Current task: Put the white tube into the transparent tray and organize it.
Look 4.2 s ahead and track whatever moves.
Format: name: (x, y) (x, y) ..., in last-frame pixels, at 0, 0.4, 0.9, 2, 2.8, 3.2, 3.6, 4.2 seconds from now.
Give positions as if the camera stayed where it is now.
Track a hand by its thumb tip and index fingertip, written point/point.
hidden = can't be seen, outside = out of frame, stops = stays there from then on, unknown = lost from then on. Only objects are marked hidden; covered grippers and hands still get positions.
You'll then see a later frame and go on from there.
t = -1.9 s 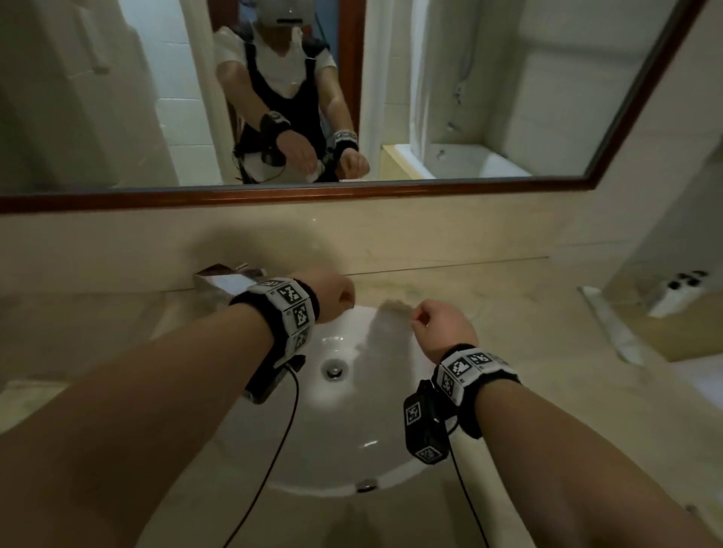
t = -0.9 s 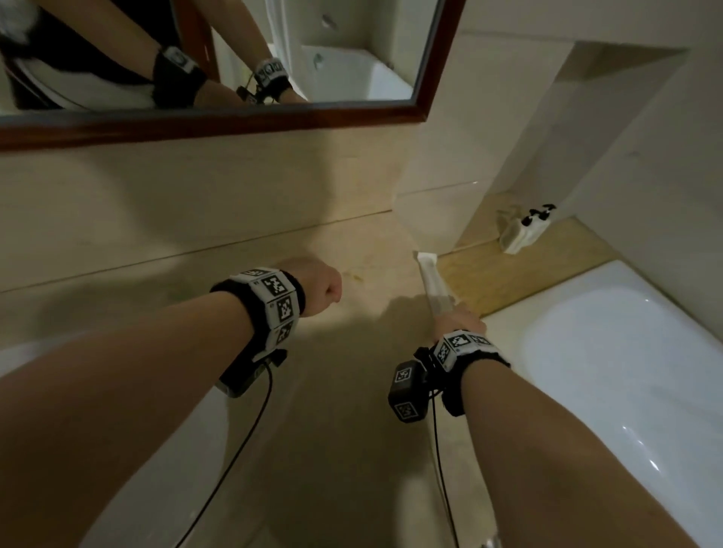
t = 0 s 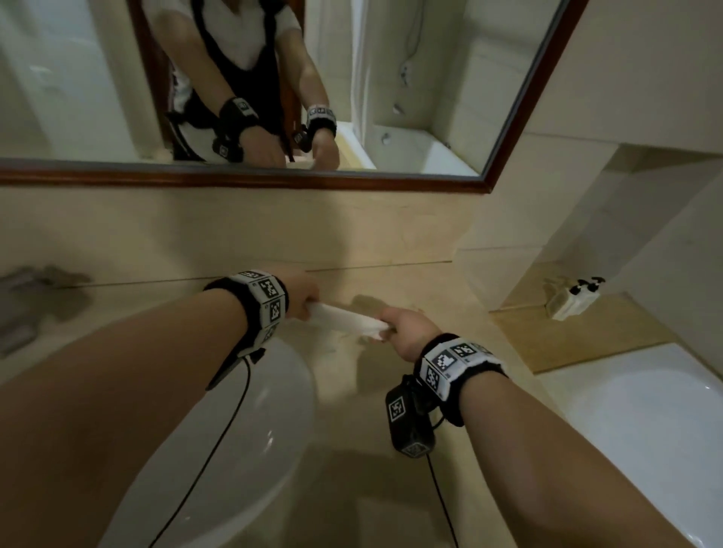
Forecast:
long white wrapped tube: (345, 321) (174, 343) outside outside outside outside outside outside
left hand: (314, 314)/(314, 304) (103, 347)/(115, 323) outside outside outside outside outside outside
right hand: (386, 332)/(375, 327) (226, 356)/(220, 357) outside outside outside outside outside outside

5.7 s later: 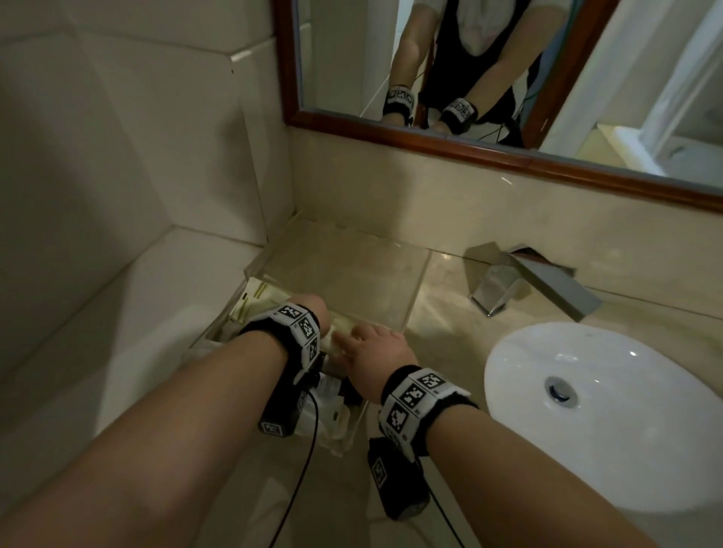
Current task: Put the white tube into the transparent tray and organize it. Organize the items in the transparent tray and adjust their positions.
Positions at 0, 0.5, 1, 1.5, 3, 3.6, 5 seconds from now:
yellow striped sachets: (342, 331) (347, 341) (346, 340) (347, 334) (369, 327) stops
yellow striped sachets: (260, 301) (260, 301) (260, 301) (260, 301) (268, 313) (263, 312) (258, 315)
right hand: (336, 352)/(335, 330) (371, 355)/(360, 340) (357, 365)/(364, 342) (365, 355)/(362, 349) (298, 316)/(306, 316) (282, 335)/(293, 321) (268, 342)/(282, 299)

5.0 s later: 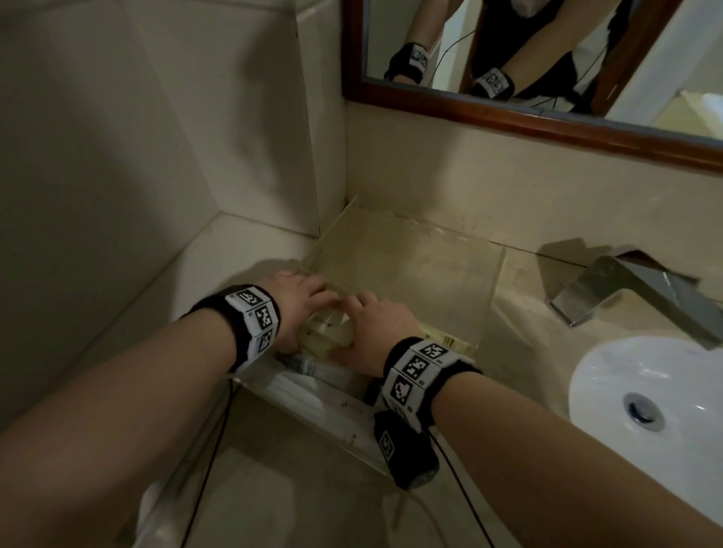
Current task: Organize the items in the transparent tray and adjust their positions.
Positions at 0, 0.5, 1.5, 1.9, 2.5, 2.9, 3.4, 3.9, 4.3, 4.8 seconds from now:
long white wrapped tube: (316, 401) (316, 401) (316, 401) (316, 401) (316, 401) (316, 401) (316, 401) (316, 401) (316, 401) (314, 380)
yellow striped sachets: (441, 341) (441, 341) hidden hidden hidden (416, 347) (412, 346) (432, 350) stops
yellow striped sachets: (325, 329) (316, 330) (316, 329) (330, 326) (342, 328) (336, 327) (327, 326) stops
left hand: (300, 345)/(341, 289) (298, 344)/(338, 288) (295, 339)/(332, 296) (302, 339)/(330, 302) (320, 334)/(339, 307) (385, 330)/(384, 312) (390, 336)/(382, 316) (375, 395)/(373, 369) (388, 390)/(381, 368) (278, 387)/(298, 362)
right hand: (326, 348)/(339, 299) (330, 350)/(327, 311) (330, 347)/(336, 317) (359, 340)/(352, 327) (375, 334)/(377, 327) (447, 355)/(435, 355) (434, 364)/(411, 338) (412, 405)/(425, 399) (413, 406)/(421, 397) (352, 428)/(359, 408)

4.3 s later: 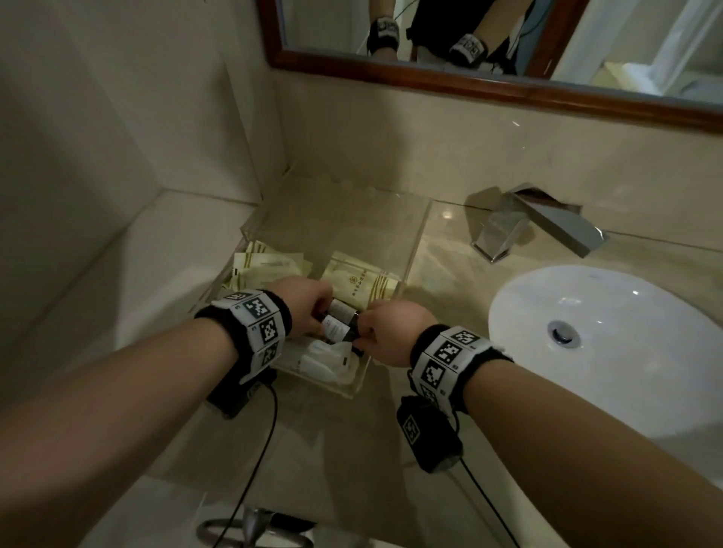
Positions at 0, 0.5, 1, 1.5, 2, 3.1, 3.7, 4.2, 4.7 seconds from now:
long white wrapped tube: (307, 357) (271, 339) (258, 330) (254, 338) (276, 333) stops
yellow striped sachets: (359, 280) (359, 280) (359, 280) (359, 280) (359, 280) (359, 280) (359, 280) (336, 279) (345, 278)
small dark bottle with white label: (337, 329) hidden hidden hidden hidden hidden (334, 314) stops
left hand: (331, 327)/(321, 307) (228, 333)/(246, 312) (206, 311)/(220, 303) (208, 316)/(217, 308) (230, 285)/(242, 257) (269, 282)/(296, 245) (256, 290)/(290, 252) (263, 287)/(297, 253) (320, 293)/(315, 279)
right hand: (351, 334)/(361, 330) (295, 355)/(303, 342) (307, 342)/(306, 347) (284, 317)/(274, 300) (288, 299)/(283, 277) (305, 288)/(299, 265) (316, 285)/(304, 269) (352, 301)/(336, 283) (367, 302)/(359, 292)

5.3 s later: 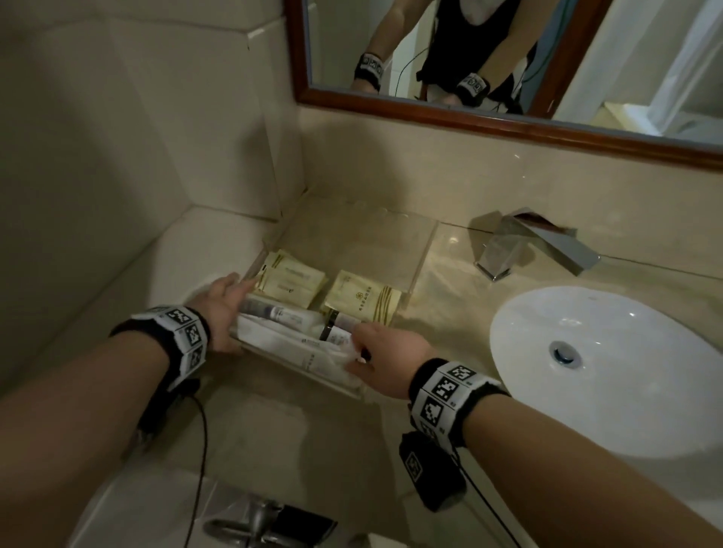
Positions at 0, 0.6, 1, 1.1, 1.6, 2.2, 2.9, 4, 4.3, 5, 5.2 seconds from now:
long white wrapped tube: (294, 348) (294, 348) (294, 348) (294, 348) (294, 348) (294, 348) (324, 276) (343, 236) stops
transparent tray: (316, 316) (323, 306) (325, 294) (326, 291) (329, 286) (342, 269) (339, 269) (347, 254) (348, 252) stops
left hand: (249, 354)/(253, 273) (259, 346)/(256, 264) (263, 334)/(261, 255) (267, 332)/(261, 253) (268, 324)/(256, 251) (290, 306)/(274, 242) (280, 284)/(280, 278) (326, 292)/(336, 230) (333, 295)/(340, 234) (340, 288)/(343, 233) (341, 284)/(343, 232)
right hand: (343, 357)/(352, 343) (354, 335)/(384, 370) (365, 315)/(386, 349) (371, 305)/(397, 320) (375, 296)/(399, 305) (366, 292)/(415, 286) (374, 300)/(371, 295) (371, 298)/(368, 261) (367, 293)/(359, 256) (366, 290)/(363, 257) (364, 287)/(363, 261)

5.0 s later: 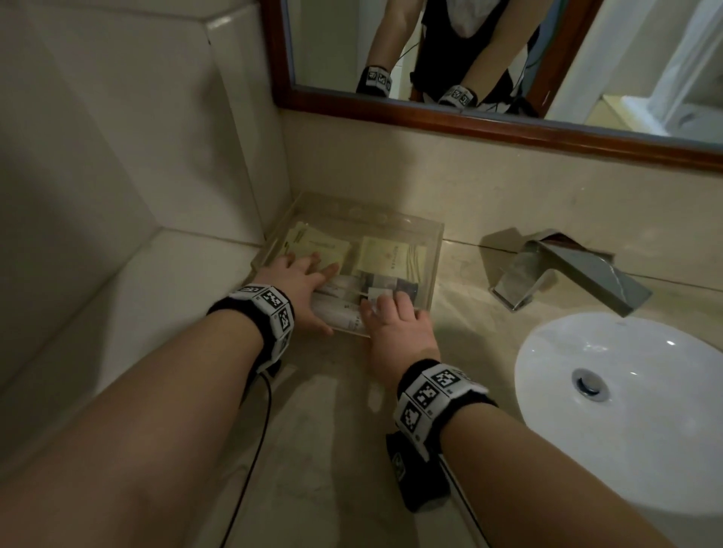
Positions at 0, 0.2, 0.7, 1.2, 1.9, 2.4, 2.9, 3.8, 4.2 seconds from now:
transparent tray: (345, 280) (345, 277) (345, 271) (346, 267) (349, 260) (352, 256) stops
left hand: (336, 332)/(337, 262) (337, 327)/(338, 261) (339, 320)/(335, 261) (336, 316)/(340, 257) (318, 293)/(327, 252) (302, 265)/(314, 253) (282, 266)/(308, 245) (277, 259)/(284, 242) (275, 259)/(285, 241)
right hand: (368, 334)/(362, 293) (365, 330)/(362, 296) (378, 324)/(361, 288) (382, 324)/(379, 272) (379, 294)/(378, 267) (396, 295)/(383, 272) (381, 295)/(381, 273) (384, 309)/(377, 267) (383, 309)/(378, 267)

